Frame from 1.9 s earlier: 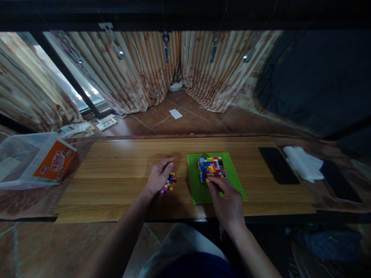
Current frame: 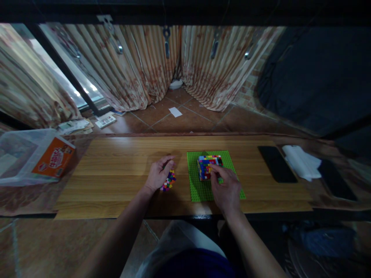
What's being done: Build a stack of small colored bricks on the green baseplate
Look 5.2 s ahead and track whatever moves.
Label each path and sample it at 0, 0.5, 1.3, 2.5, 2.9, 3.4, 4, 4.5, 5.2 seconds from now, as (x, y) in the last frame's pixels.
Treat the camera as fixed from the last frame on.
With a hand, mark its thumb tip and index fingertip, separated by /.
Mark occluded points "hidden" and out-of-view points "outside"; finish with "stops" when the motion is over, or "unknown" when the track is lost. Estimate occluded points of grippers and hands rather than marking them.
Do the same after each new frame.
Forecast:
right hand: (214, 172)/(209, 167) (214, 172)/(209, 166) (175, 180)/(172, 181) (214, 173)/(211, 171) (213, 172)/(210, 171) (220, 172)/(215, 169) (220, 178)/(211, 172) (196, 185)/(190, 181) (176, 181)/(173, 182)

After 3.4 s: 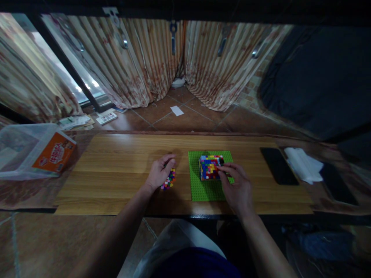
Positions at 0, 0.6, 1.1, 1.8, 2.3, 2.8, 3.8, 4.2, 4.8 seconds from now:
small red brick: hidden hidden hidden hidden (207, 178) (208, 170) stops
right hand: (222, 172)/(217, 169) (221, 178)/(213, 172) (198, 185)/(191, 180) (177, 180)/(173, 180) (209, 180)/(207, 179) (209, 173)/(206, 172) (211, 178)/(208, 175) (210, 175)/(207, 173) (209, 171)/(208, 172)

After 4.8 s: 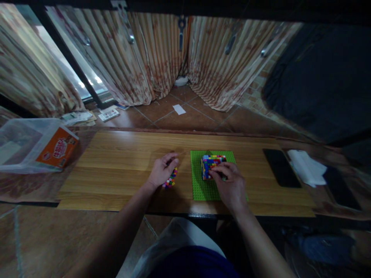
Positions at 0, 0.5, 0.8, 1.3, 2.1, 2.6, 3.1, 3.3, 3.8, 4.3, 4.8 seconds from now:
right hand: (212, 170)/(211, 171) (211, 170)/(210, 173) (195, 183)/(191, 183) (175, 184)/(173, 182) (216, 177)/(211, 172) (214, 173)/(210, 170) (213, 172)/(209, 173) (212, 172)/(209, 173) (212, 168)/(212, 172) (205, 184)/(203, 186) (170, 191)/(167, 189)

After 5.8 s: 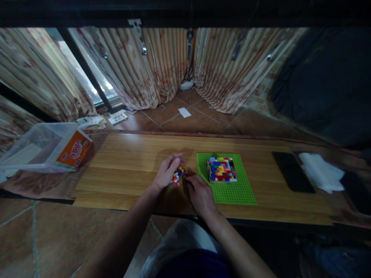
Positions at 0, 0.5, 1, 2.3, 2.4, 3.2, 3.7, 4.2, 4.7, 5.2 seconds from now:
small dark brick: (184, 177) (198, 182) (217, 178) (215, 174) (214, 174) (214, 174) (214, 175) hidden hidden hidden
small toy brick: hidden hidden hidden hidden hidden hidden hidden hidden (191, 183) (220, 179)
right hand: (190, 183)/(183, 180) (201, 181)/(199, 179) (221, 182)/(218, 178) (218, 177)/(211, 176) (218, 177)/(211, 176) (217, 178)/(210, 175) (217, 178)/(211, 176) (189, 184)/(184, 179) (196, 186)/(189, 183) (224, 181)/(219, 178)

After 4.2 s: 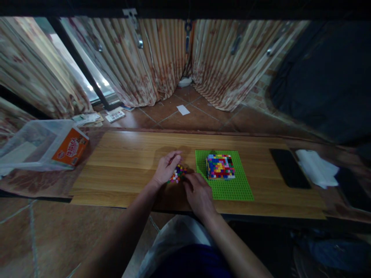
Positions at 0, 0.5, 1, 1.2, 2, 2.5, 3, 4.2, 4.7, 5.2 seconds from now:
small toy brick: hidden (190, 180) (218, 175) (216, 172) (218, 171) (217, 169) (216, 170) hidden hidden hidden
small orange brick: hidden hidden hidden hidden hidden hidden hidden (185, 174) (208, 180) (224, 174)
right hand: (187, 181)/(183, 177) (194, 183)/(187, 181) (222, 178)/(218, 175) (219, 175)/(215, 172) (222, 175)/(217, 171) (220, 177)/(217, 169) (219, 178)/(215, 171) (187, 176)/(183, 178) (209, 183)/(208, 178) (227, 177)/(223, 174)

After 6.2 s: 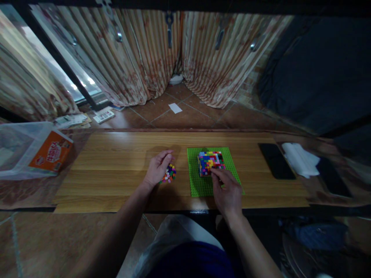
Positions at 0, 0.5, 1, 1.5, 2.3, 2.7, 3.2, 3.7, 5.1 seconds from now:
small toy brick: hidden hidden hidden hidden hidden hidden (177, 173) (199, 179) (210, 169)
right hand: (215, 174)/(209, 170) (213, 175)/(206, 170) (203, 183)/(198, 178) (175, 180)/(174, 177) (182, 178)/(177, 181) (182, 179)/(176, 179) (181, 177)/(175, 174) (203, 183)/(197, 179) (214, 171)/(210, 169)

